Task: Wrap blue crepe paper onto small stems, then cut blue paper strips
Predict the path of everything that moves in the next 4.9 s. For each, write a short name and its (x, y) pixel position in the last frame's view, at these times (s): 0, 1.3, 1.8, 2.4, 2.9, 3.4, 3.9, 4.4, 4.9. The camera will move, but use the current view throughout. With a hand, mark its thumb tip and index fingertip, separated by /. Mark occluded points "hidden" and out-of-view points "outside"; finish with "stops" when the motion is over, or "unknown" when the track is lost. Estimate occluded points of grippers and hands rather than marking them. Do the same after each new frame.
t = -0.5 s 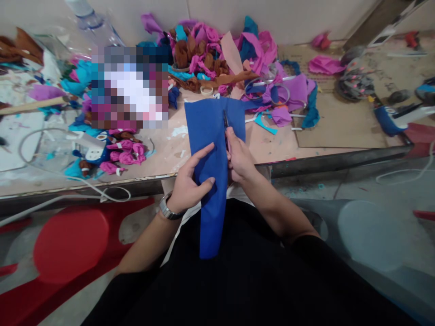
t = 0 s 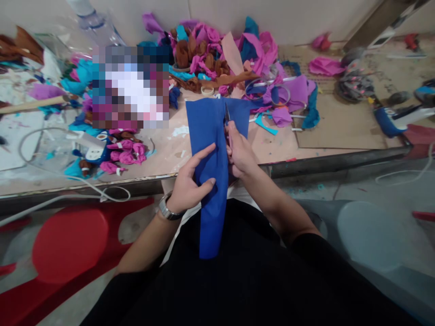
blue crepe paper strip with jagged end: (212, 172) (212, 157) (185, 100) (186, 59) stops
blue crepe paper strip: (238, 122) (232, 158) (232, 158) (232, 158) (226, 151) (192, 126) (202, 101) (212, 91) (211, 133)
scissors: (228, 127) hidden (225, 115) (236, 101) hidden hidden hidden hidden hidden
left hand: (218, 179)/(214, 146) (217, 156)/(212, 127) (192, 101)/(181, 73) (218, 133)/(213, 117) (224, 145)/(225, 145) (195, 116)/(197, 112) (212, 136)/(202, 109) (186, 172)/(184, 160) (141, 146)/(140, 145)

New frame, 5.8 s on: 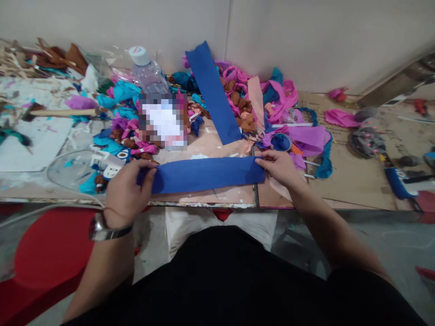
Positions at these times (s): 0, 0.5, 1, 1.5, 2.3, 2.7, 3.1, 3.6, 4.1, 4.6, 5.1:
blue crepe paper strip: (203, 174) (196, 176) (185, 176) stops
left hand: (157, 172)/(154, 165) (168, 161)/(165, 146) (235, 193)/(232, 171) (238, 192)/(233, 169) (237, 192)/(235, 171) (235, 191)/(235, 171) (234, 190)/(234, 172) (234, 191)/(235, 168) stops
right hand: (255, 160)/(255, 158) (243, 173)/(242, 173) (235, 168)/(235, 168) (235, 169)/(236, 169) (236, 171)/(236, 171) (237, 174)/(233, 172) (239, 175)/(232, 172) (242, 175)/(232, 172) stops

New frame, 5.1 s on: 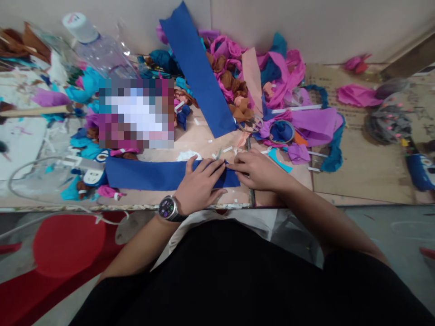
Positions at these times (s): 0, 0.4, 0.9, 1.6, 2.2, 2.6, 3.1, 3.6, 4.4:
left hand: (226, 189)/(230, 165) (226, 189)/(230, 166) (226, 189)/(230, 167) (225, 190)/(230, 169) (224, 189)/(225, 172) (224, 190)/(227, 169) (224, 189)/(229, 166) (225, 189)/(230, 170) (220, 178)/(226, 164)
right hand: (237, 172)/(225, 167) (237, 171)/(226, 168) (241, 171)/(229, 170) (245, 174)/(230, 176) (245, 174)/(231, 175) (244, 174)/(233, 176) (244, 173)/(236, 177) (241, 174)/(227, 174) (241, 174)/(229, 175)

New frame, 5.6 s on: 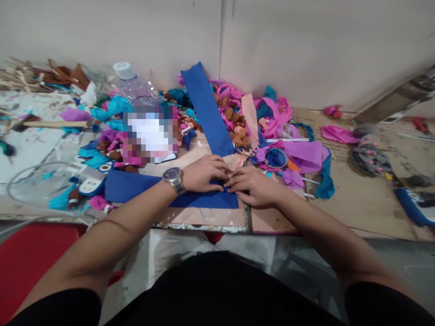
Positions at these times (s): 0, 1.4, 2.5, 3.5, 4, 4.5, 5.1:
left hand: (225, 190)/(230, 183) (223, 186)/(225, 185) (223, 188)/(228, 181) (224, 181)/(225, 180) (226, 178)/(226, 179) (227, 176)/(229, 177) (227, 175)/(232, 173)
right hand: (238, 193)/(227, 195) (242, 193)/(237, 200) (240, 193)/(227, 197) (238, 194)/(227, 198) (234, 186)/(229, 188) (233, 181)/(231, 182) (231, 184)/(236, 186)

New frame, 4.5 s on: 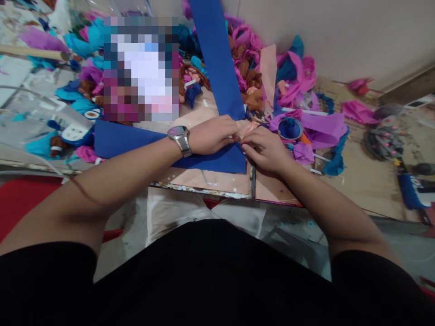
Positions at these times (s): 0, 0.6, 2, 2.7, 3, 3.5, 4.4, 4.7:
left hand: (235, 141)/(237, 144) (237, 139)/(241, 139) (234, 144)/(235, 145) (224, 145)/(230, 149) (223, 145)/(229, 149) (222, 136)/(226, 142) (232, 143)/(231, 142) (231, 141)/(231, 141)
right hand: (242, 147)/(239, 149) (239, 150)/(243, 154) (239, 156)/(233, 153) (242, 156)/(232, 154) (242, 156)/(232, 155) (241, 157)/(231, 156) (244, 156)/(234, 158) (246, 161)/(236, 164)

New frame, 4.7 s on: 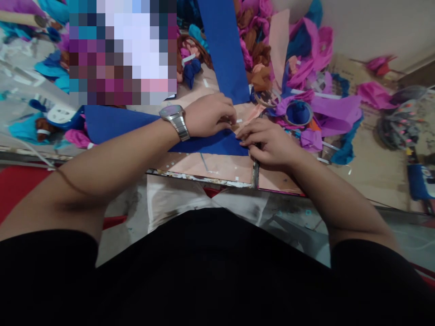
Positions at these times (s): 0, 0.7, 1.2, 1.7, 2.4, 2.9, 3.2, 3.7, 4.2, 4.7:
blue crepe paper strip: (166, 132) (165, 132) (167, 132) (168, 132) (167, 132) (175, 133) (177, 134) (179, 134) (178, 133) (176, 130)
left hand: (234, 126)/(234, 126) (235, 130)/(234, 129) (235, 128)/(233, 130) (233, 132)/(234, 132) (231, 126)/(231, 127) (236, 118)/(237, 121) (243, 127)/(244, 124) (244, 127)/(239, 129) (242, 130)/(241, 132) (239, 115)/(235, 120)
right hand: (250, 148)/(239, 151) (249, 148)/(240, 152) (249, 148)/(240, 152) (250, 147)/(241, 151) (249, 146)/(240, 151) (245, 136)/(245, 122) (244, 138)/(246, 127) (245, 135)/(248, 125) (241, 132)/(250, 133) (248, 127)/(250, 125)

